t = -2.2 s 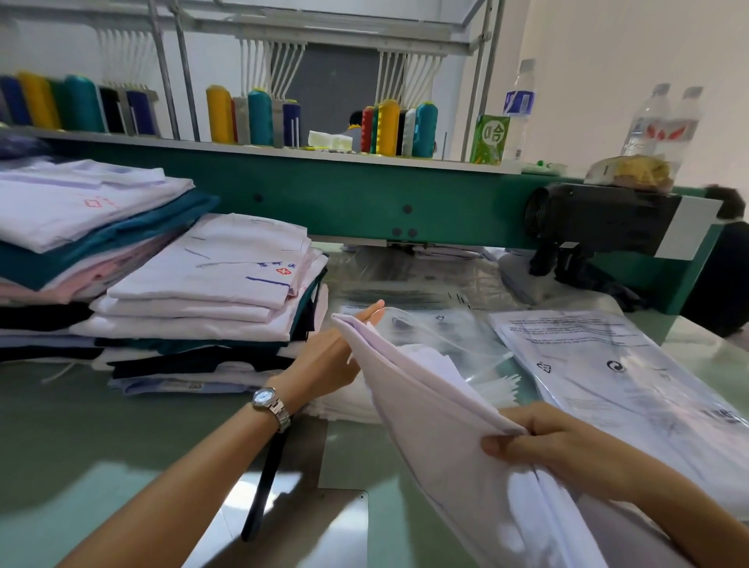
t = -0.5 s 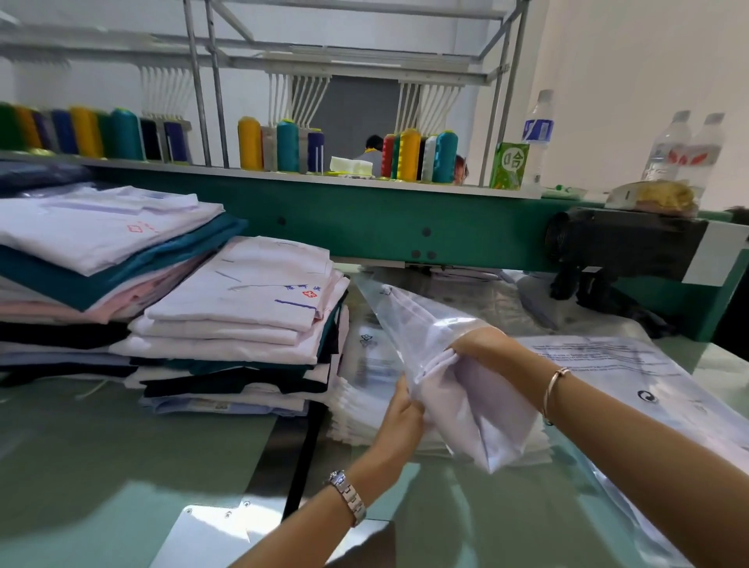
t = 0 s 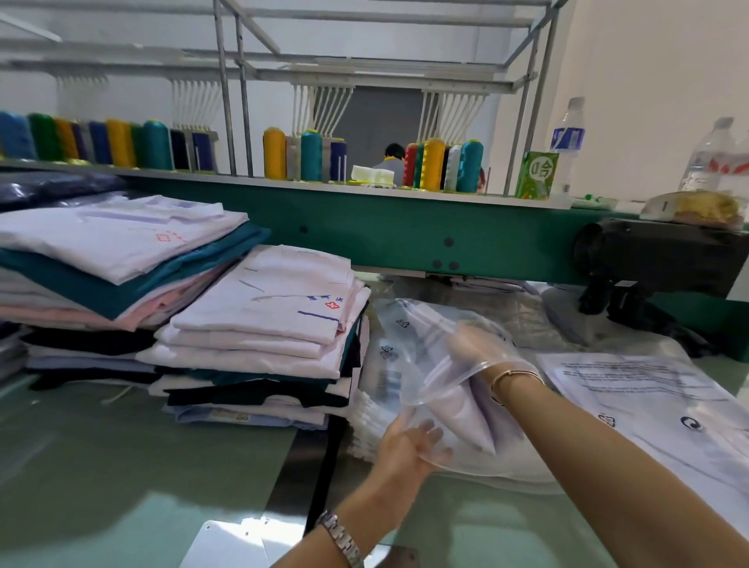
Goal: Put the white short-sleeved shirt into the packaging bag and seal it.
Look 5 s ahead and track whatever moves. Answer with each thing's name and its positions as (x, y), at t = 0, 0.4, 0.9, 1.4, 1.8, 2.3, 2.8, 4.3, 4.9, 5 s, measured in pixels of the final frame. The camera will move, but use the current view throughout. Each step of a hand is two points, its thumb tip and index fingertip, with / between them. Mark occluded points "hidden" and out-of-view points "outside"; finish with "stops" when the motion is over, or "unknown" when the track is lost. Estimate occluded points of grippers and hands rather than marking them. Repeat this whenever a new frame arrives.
white short-sleeved shirt: (459, 375) (460, 380) (461, 388) (452, 386) (447, 387) (452, 389) (455, 378) (449, 394) (457, 376) (456, 378)
clear printed packaging bag: (454, 381) (459, 387) (465, 394) (461, 397) (461, 395) (463, 398) (460, 396) (448, 407) (457, 395) (458, 395)

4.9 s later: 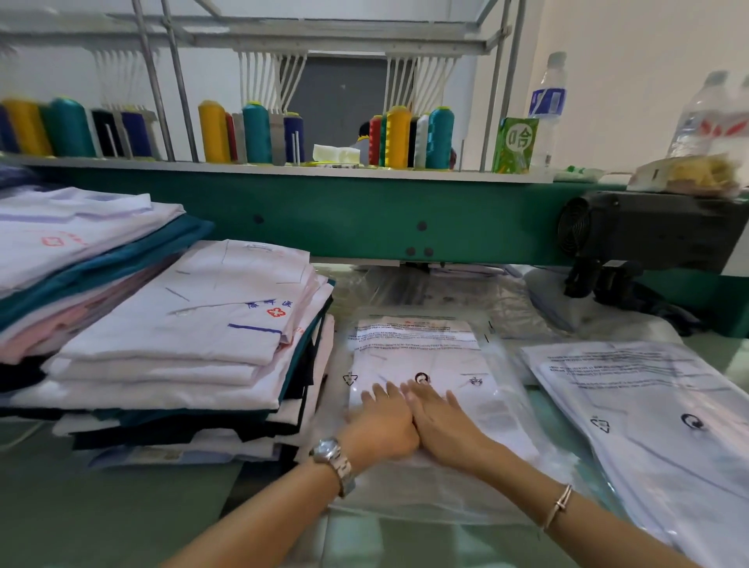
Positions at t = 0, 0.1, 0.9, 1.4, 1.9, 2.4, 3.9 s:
white short-sleeved shirt: (431, 384) (429, 388) (427, 400) stops
clear printed packaging bag: (433, 404) (433, 406) (430, 421) (430, 417) (431, 422) (429, 424) (430, 410)
left hand: (400, 420)/(388, 379) (415, 434)/(389, 392) (549, 512)/(548, 486) (588, 494)/(575, 499) (506, 491)/(497, 503) (401, 496)/(396, 503) (340, 391)/(340, 385)
right hand: (411, 395)/(403, 381) (418, 404)/(413, 387) (588, 447)/(585, 455) (584, 477)/(569, 454) (583, 474)/(575, 461) (587, 480)/(574, 467) (513, 412)/(516, 419)

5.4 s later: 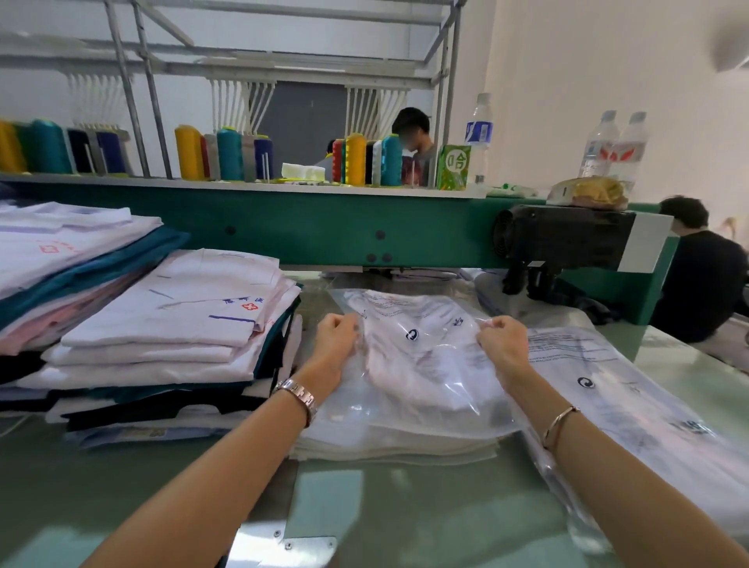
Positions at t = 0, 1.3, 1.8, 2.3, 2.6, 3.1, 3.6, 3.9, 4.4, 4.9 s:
white short-sleeved shirt: (424, 355) (614, 403) (613, 402) (605, 400) stops
clear printed packaging bag: (421, 365) (619, 415) (622, 415) (608, 408) stops
left hand: (354, 322)/(357, 328) (532, 402)/(535, 407) (554, 416)/(538, 378) (379, 425)/(394, 403) (303, 407)/(319, 381) (294, 405)/(296, 388) (297, 402)/(294, 398) (301, 403)/(300, 405) (292, 403)/(292, 404) (284, 399)/(285, 397)
right hand: (481, 332)/(481, 330) (697, 411)/(683, 376) (679, 392)/(680, 381) (442, 365)/(449, 345) (354, 398)/(349, 381) (348, 417)/(347, 413) (355, 417)/(351, 411) (330, 410)/(326, 397) (342, 411)/(344, 412) (450, 401)/(446, 402)

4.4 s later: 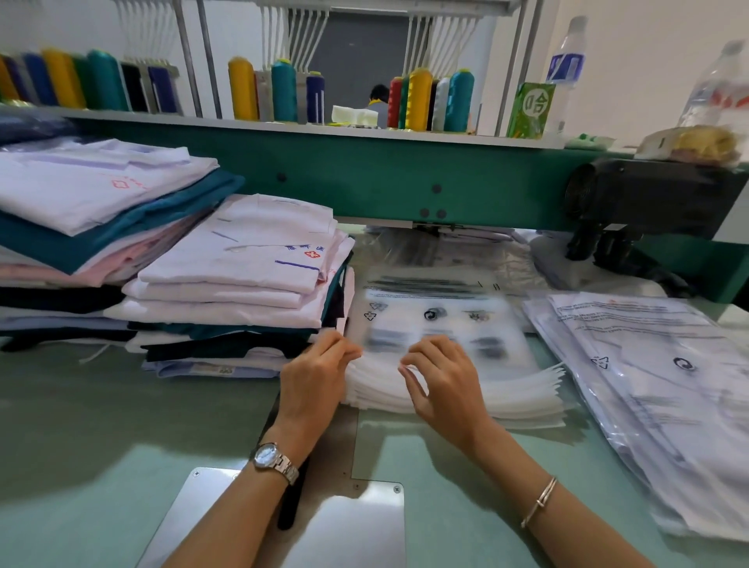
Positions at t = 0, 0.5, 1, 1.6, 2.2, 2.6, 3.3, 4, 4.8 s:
clear printed packaging bag: (438, 337) (432, 332) (437, 332) (435, 333) (436, 331) (439, 333) (445, 332) (440, 325) (456, 333)
left hand: (355, 353)/(354, 355) (346, 348)/(347, 347) (340, 347)/(342, 340) (340, 349)/(343, 345) (340, 350)/(345, 344) (366, 353)/(376, 332) (400, 390)/(417, 362) (389, 419)/(410, 392) (375, 323)/(384, 307)
right hand: (405, 365)/(407, 367) (516, 366)/(513, 366) (581, 384)/(569, 373) (424, 369)/(419, 360) (431, 382)/(430, 380) (438, 365)/(436, 371) (431, 367)/(437, 370) (448, 335)/(451, 338) (430, 367)/(438, 365)

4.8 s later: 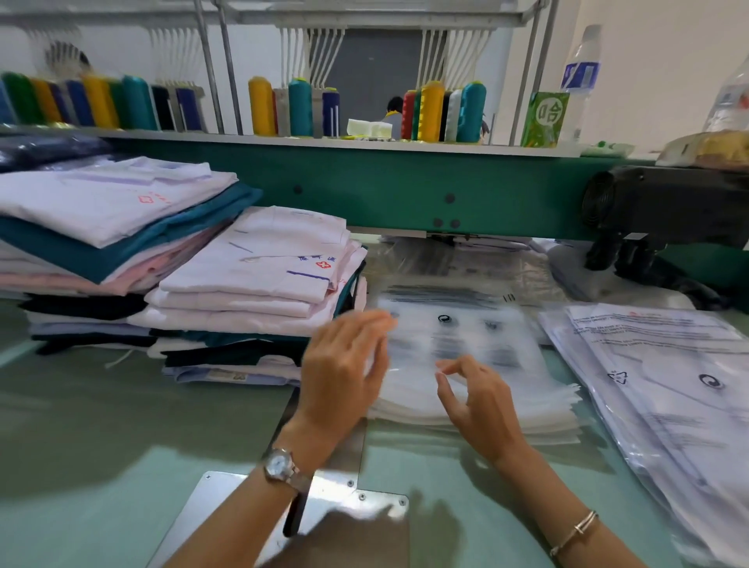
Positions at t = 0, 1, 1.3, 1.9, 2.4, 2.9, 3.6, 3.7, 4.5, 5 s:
white shirt with blue trim and red logo: (263, 253) (265, 257) (271, 262) (322, 327) (338, 340) (422, 367) (537, 389) (552, 391) (602, 441) (606, 464)
clear printed packaging bag: (454, 345) (463, 353) (480, 373) (480, 373) (480, 373) (480, 373) (480, 373) (480, 373) (452, 360) (495, 332)
left hand: (380, 334)/(390, 317) (304, 234)/(283, 277) (330, 220)/(312, 274) (446, 357)/(417, 335) (290, 332)/(285, 335) (384, 354)/(388, 324) (458, 352)/(462, 329) (438, 366)/(442, 330) (394, 351)/(427, 341) (392, 344)/(411, 353)
right hand: (438, 378)/(446, 376) (434, 390)/(444, 387) (435, 357)/(429, 360) (386, 325)/(389, 313) (394, 346)/(379, 306) (419, 312)/(450, 348) (525, 343)/(540, 361) (535, 344)/(546, 362) (575, 378)/(614, 418) (571, 413)/(625, 453)

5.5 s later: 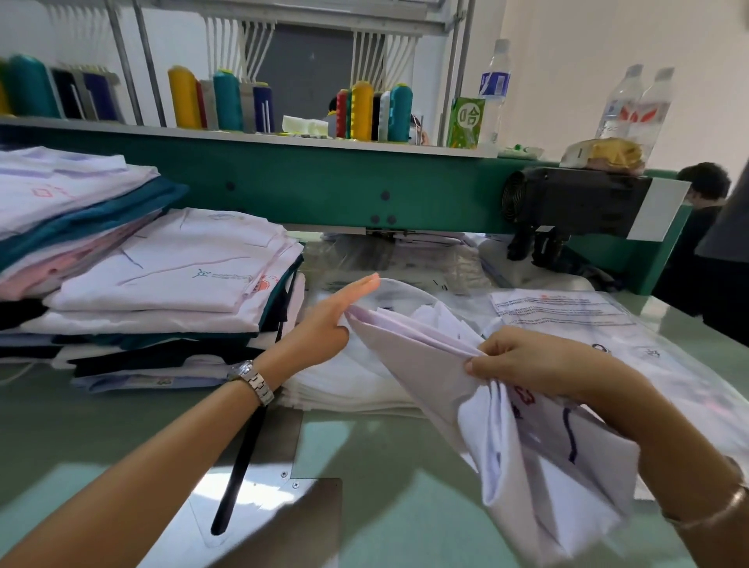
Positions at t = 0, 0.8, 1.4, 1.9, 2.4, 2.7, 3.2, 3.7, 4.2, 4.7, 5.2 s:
white shirt with blue trim and red logo: (509, 410) (408, 335) (394, 316) (386, 330) (394, 333) (389, 332) (383, 328) (387, 347) (383, 345) (391, 347) (385, 338)
clear printed packaging bag: (392, 322) (386, 316) (372, 320) (378, 336) (395, 342) (392, 340) (386, 341) (389, 358) (385, 359) (393, 360) (388, 351)
left hand: (331, 332)/(376, 280) (370, 316)/(437, 272) (362, 330)/(430, 290) (317, 380)/(389, 338) (297, 397)/(317, 368) (297, 394)/(317, 370) (343, 328)/(348, 300) (363, 298)/(348, 281) (365, 299)/(352, 285) (359, 298)/(346, 288) (380, 302)/(358, 281)
right hand: (463, 369)/(494, 384) (428, 334)/(426, 323) (400, 341)/(417, 346) (384, 329)/(401, 313) (353, 362)/(351, 342) (348, 363)/(348, 345) (348, 412)/(334, 407) (351, 254)/(345, 252) (373, 283)/(374, 287) (417, 293)/(420, 294) (392, 286)/(384, 302)

